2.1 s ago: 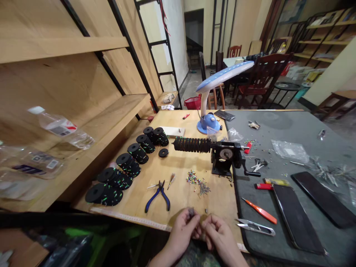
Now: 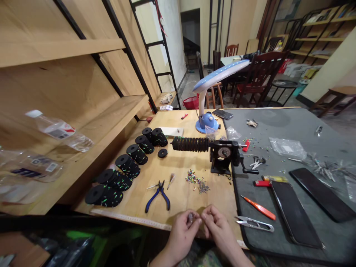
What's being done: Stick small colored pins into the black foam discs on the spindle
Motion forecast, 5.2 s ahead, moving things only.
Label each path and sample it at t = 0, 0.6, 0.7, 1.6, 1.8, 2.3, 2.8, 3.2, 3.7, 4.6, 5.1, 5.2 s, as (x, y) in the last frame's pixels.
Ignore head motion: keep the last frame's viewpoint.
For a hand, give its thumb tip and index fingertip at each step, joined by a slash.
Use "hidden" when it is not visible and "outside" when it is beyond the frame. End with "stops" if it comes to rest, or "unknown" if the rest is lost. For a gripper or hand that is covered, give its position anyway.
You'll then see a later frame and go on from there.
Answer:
silver thread snips: (255, 224) (255, 224) (255, 224) (255, 224) (255, 224) (255, 224) (245, 220) (245, 219) (231, 224) (229, 233) (234, 244) (235, 246)
small gray tackle bundle on wire: (191, 217) (173, 209) (170, 208) (174, 202) (168, 190) (180, 182) stops
thin fishing line with small fittings: (199, 217) (187, 211) (187, 209) (187, 207) (196, 206) (208, 203) (212, 217) (212, 220) (215, 221) (220, 231) (222, 236) (219, 234)
left hand: (201, 217)/(201, 221) (185, 212)/(179, 216) (181, 212)/(177, 214) (185, 205)/(183, 208) (175, 194)/(175, 194) (214, 212)/(212, 203) (212, 215)/(210, 223) (210, 217)/(210, 224) (212, 217)/(210, 226) (219, 229)/(219, 239) (219, 232)/(218, 242) (217, 231)/(216, 240)
right hand: (202, 212)/(203, 219) (194, 210)/(194, 218) (196, 205)/(195, 211) (190, 209)/(189, 216) (195, 204)/(196, 210) (209, 204)/(209, 206) (246, 214)/(243, 212) (256, 229)/(249, 225) (233, 227)/(230, 239) (232, 236)/(231, 250) (238, 249)/(237, 265) (239, 254)/outside

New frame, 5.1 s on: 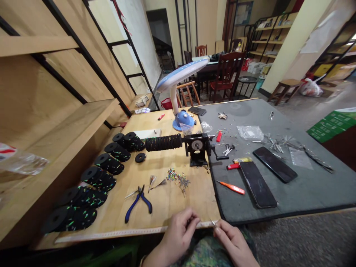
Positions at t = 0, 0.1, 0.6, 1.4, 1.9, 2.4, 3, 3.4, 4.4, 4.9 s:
silver thread snips: (214, 224) (215, 226) (193, 203) (211, 204) (223, 204) stops
thin fishing line with small fittings: (201, 220) (198, 219) (181, 206) (170, 206) (153, 220) (156, 220) (149, 231) (155, 228) (159, 227) (161, 227)
left hand: (198, 217)/(198, 227) (196, 216)/(196, 225) (180, 206)/(180, 214) (169, 204)/(168, 210) (143, 217)/(145, 224) (142, 218)/(147, 222) (126, 242)/(133, 239) (148, 253)/(150, 231) (150, 251)/(151, 225) (149, 249)/(151, 227)
right hand: (215, 227)/(216, 241) (216, 230)/(219, 242) (195, 204)/(191, 199) (217, 205)/(214, 199) (163, 223)/(163, 228) (167, 221)/(169, 227) (167, 222)/(167, 229) (167, 223)/(167, 230) (170, 223)/(169, 230) (176, 220)/(172, 226)

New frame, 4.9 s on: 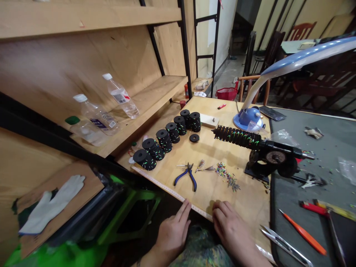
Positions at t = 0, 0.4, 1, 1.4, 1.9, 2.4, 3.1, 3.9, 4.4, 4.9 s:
thin fishing line with small fittings: (201, 211) (202, 212) (216, 214) (215, 213) (216, 212) (212, 204) (223, 197) (240, 195) (239, 186) (240, 188)
left hand: (186, 220)/(192, 204) (187, 220)/(192, 203) (214, 218)/(217, 209) (213, 209)/(211, 216) (216, 209)/(210, 215) (208, 200)/(202, 205) (221, 193)/(212, 195) (247, 192)/(232, 194) (246, 186)/(232, 186) (253, 188)/(237, 189)
right hand: (217, 216)/(211, 218) (218, 216)/(213, 221) (221, 214)/(216, 216) (222, 214)/(220, 220) (221, 215)/(220, 221) (226, 209)/(221, 208) (233, 202)/(231, 209) (243, 205)/(236, 194) (250, 198)/(244, 201) (235, 199)/(235, 183)

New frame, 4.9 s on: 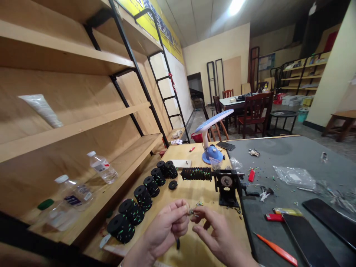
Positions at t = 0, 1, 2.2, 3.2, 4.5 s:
left hand: (189, 207)/(184, 213) (189, 201)/(184, 206) (190, 201)/(184, 206) (192, 201)/(186, 205) (193, 203)/(187, 208)
right hand: (195, 228)/(192, 212) (203, 218)/(199, 224) (199, 215)/(197, 219) (201, 211)/(200, 217) (202, 217)/(200, 225)

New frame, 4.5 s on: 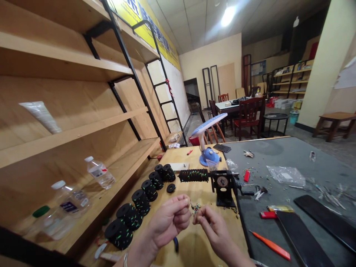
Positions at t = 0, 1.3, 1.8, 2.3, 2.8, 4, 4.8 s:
left hand: (190, 201)/(184, 206) (193, 202)/(187, 207) (196, 202)/(188, 207) (195, 202)/(188, 208) (194, 201)/(188, 206) (196, 204)/(189, 210) (198, 205)/(191, 210)
right hand: (199, 215)/(197, 223) (199, 214)/(198, 222) (198, 212)/(196, 214) (199, 208)/(199, 219) (200, 211)/(198, 219) (200, 210)/(198, 213) (202, 211)/(203, 220)

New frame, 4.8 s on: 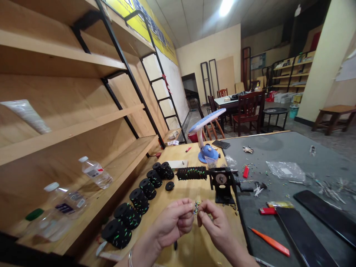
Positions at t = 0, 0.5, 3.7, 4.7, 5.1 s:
thin fishing line with small fittings: (196, 208) (196, 208) hidden (196, 187) (194, 184)
black hand-crank winder with foam discs: (220, 182) (220, 182) (220, 181) (220, 181) (205, 174)
right hand: (200, 211)/(201, 219) (200, 211)/(201, 221) (247, 177)/(246, 174) (242, 169)/(242, 167) (209, 176)/(208, 173)

